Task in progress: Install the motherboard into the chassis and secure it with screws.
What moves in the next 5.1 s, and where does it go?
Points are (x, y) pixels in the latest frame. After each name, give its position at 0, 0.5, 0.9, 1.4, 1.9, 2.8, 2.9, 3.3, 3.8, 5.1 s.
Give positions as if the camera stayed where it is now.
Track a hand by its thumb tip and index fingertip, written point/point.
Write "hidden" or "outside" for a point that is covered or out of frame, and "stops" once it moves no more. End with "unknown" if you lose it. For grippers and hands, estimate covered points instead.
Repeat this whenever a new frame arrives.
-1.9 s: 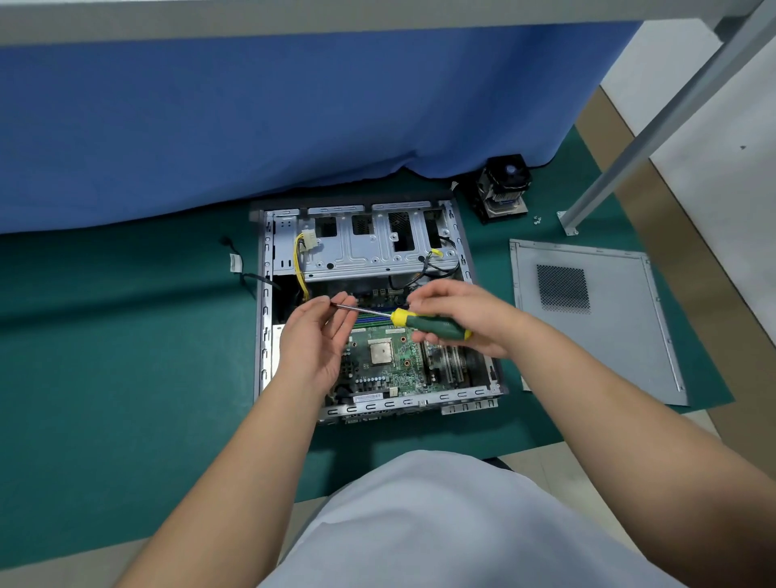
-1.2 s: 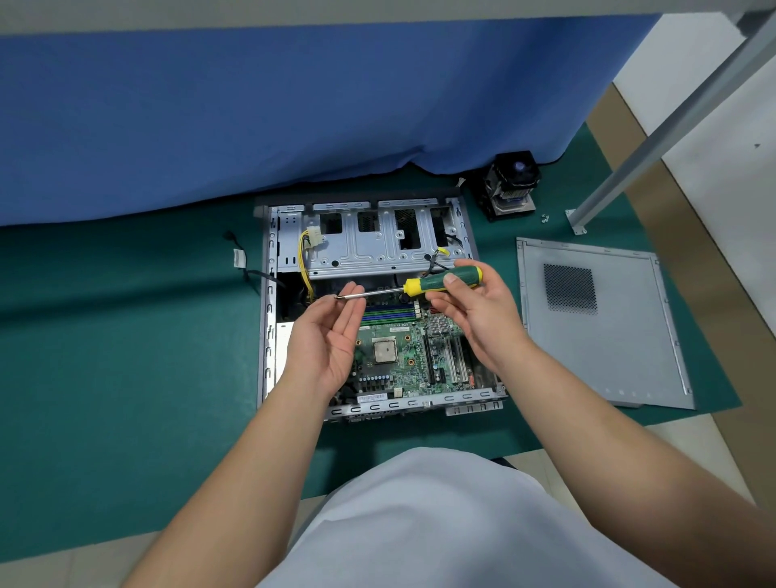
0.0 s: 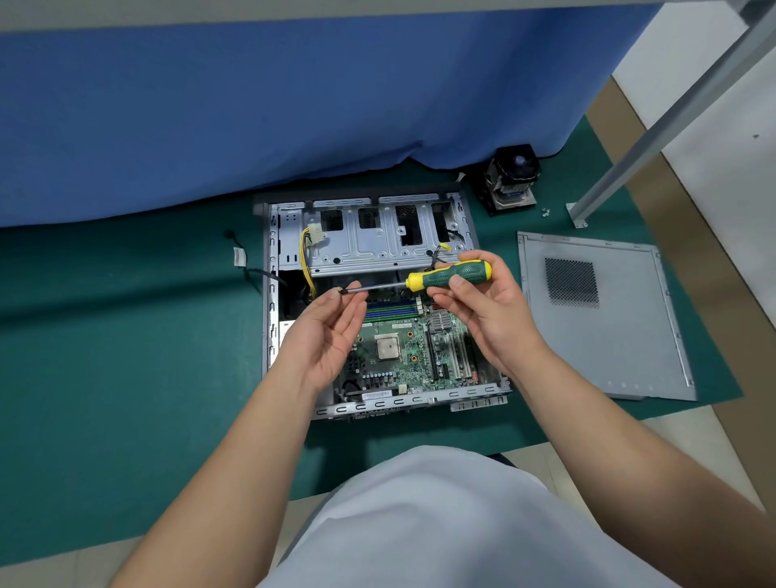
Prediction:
green and yellow screwdriver: (428, 280) (424, 279) (423, 271) (398, 295) (413, 284) (366, 279) (364, 279) (361, 281) (360, 281) (355, 286)
small metal screw: (341, 291) (336, 289) (326, 275) (317, 288) (333, 287) hidden hidden hidden hidden hidden
left hand: (341, 301)/(345, 293) (338, 295)/(342, 293) (331, 282)/(330, 277) (315, 298)/(320, 292) (292, 299)/(302, 291) (303, 281)/(313, 256) stops
right hand: (453, 282)/(458, 261) (446, 284)/(451, 262) (447, 276)/(452, 258) (422, 285)/(426, 289) (432, 277)/(451, 271) (371, 287)/(377, 264) (370, 288)/(376, 265) (367, 290)/(373, 266) (364, 291)/(370, 267) (349, 287)/(365, 271)

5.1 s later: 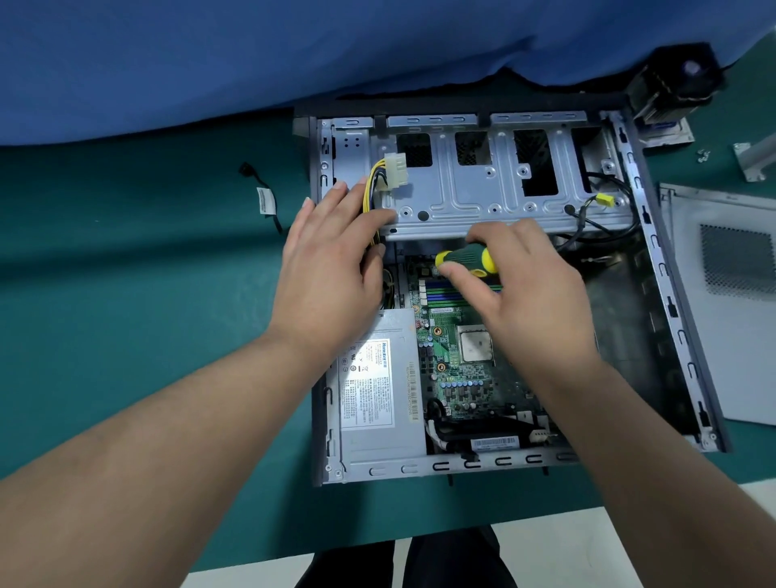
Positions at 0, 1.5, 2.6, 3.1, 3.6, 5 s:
green and yellow screwdriver: (461, 259) (454, 253) (453, 250) (439, 252) (452, 253) (464, 263)
right hand: (452, 262)/(476, 236) (454, 263)/(465, 234) (454, 254)/(468, 231) (447, 239)/(464, 229) (451, 255)/(485, 243) (474, 285)/(474, 252)

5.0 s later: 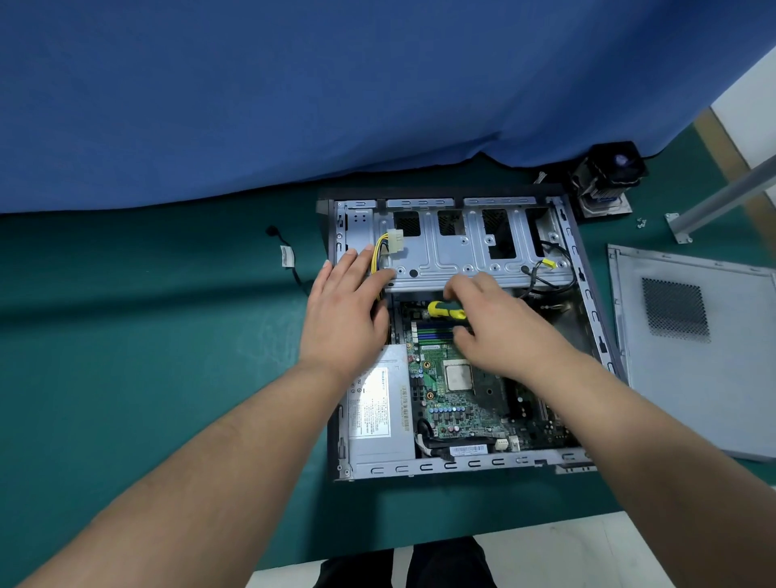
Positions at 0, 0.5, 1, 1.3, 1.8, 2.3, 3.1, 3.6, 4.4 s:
green and yellow screwdriver: (444, 309) (440, 306) (449, 301) (452, 300) (488, 310) (523, 311) (479, 240) stops
left hand: (376, 302)/(387, 271) (376, 302)/(387, 272) (376, 302)/(387, 272) (376, 301)/(387, 271) (388, 308)/(393, 275) (421, 309)/(421, 299) (439, 307)/(436, 308) (441, 308)/(444, 297) (433, 317)/(436, 305)
right hand: (451, 326)/(451, 302) (437, 313)/(448, 289) (455, 294)/(463, 294) (466, 289)/(471, 295) (522, 297)/(514, 309) (578, 297)/(560, 308) (509, 260)/(495, 232) (501, 273)/(496, 258) (445, 321)/(444, 317)

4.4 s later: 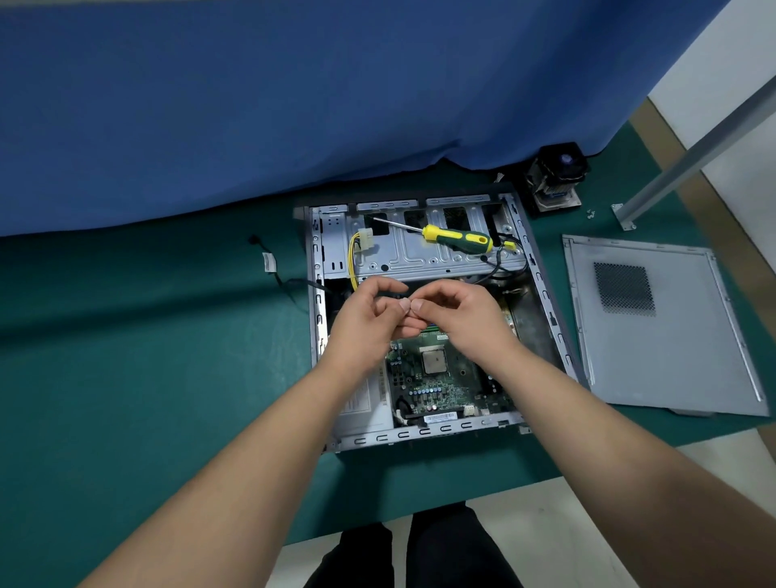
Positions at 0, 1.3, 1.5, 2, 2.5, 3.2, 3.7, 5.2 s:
left hand: (402, 302)/(404, 292) (357, 288)/(367, 263) stops
right hand: (413, 305)/(410, 301) (384, 295)/(388, 294) (384, 297)/(383, 292) (391, 299)/(384, 288) (389, 297)/(383, 289) stops

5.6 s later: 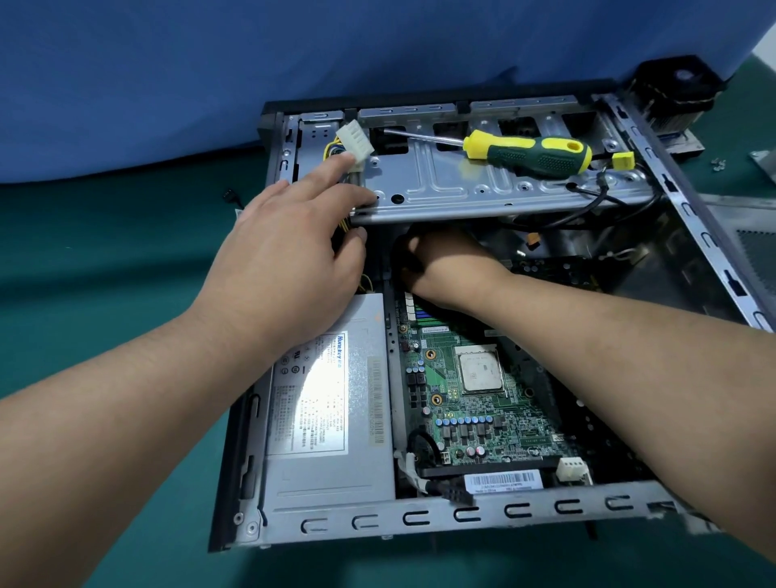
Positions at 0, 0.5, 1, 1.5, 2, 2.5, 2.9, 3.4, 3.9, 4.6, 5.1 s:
green and yellow screwdriver: (502, 150) (502, 150) (502, 150) (502, 150) (502, 150) (502, 150) (502, 150) (502, 150) (491, 141) (502, 181) (496, 138)
left hand: (355, 227)/(372, 191) (354, 227)/(371, 190) (355, 227)/(372, 191) (355, 227)/(370, 190) (354, 229)/(371, 190) (354, 227)/(371, 190) (354, 228)/(371, 192) (349, 235)/(369, 196) (351, 235)/(371, 197) (376, 219)/(376, 146) (374, 212)/(352, 230)
right hand: (400, 269)/(406, 262) (398, 272)/(400, 262) (398, 271)/(403, 262) (400, 271)/(403, 258) (399, 270)/(403, 258) (401, 268)/(402, 256) (401, 273)/(394, 255) (411, 283)/(410, 272) (505, 135)/(495, 117) (519, 181)/(493, 163) (516, 102)/(549, 91)

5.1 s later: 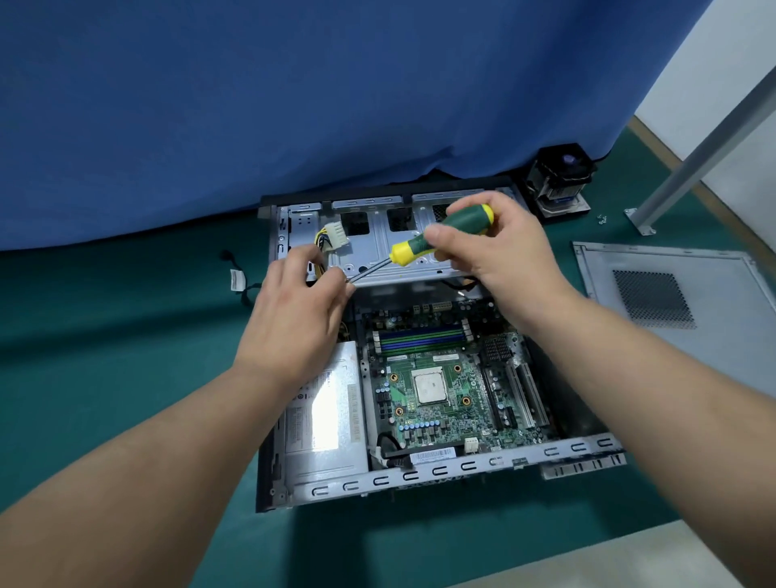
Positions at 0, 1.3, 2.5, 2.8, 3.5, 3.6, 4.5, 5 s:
green and yellow screwdriver: (420, 245) (395, 300) (382, 288) (375, 289) (385, 294) (380, 300) (370, 302) (364, 301)
left hand: (344, 288)/(329, 298) (321, 286)/(328, 261) stops
right hand: (427, 230)/(448, 219) (389, 311)/(397, 285) (366, 286)/(397, 276) (359, 292)/(386, 278) (383, 289)/(391, 278) (377, 293)/(376, 281) (362, 294)/(373, 277) (358, 293)/(375, 282)

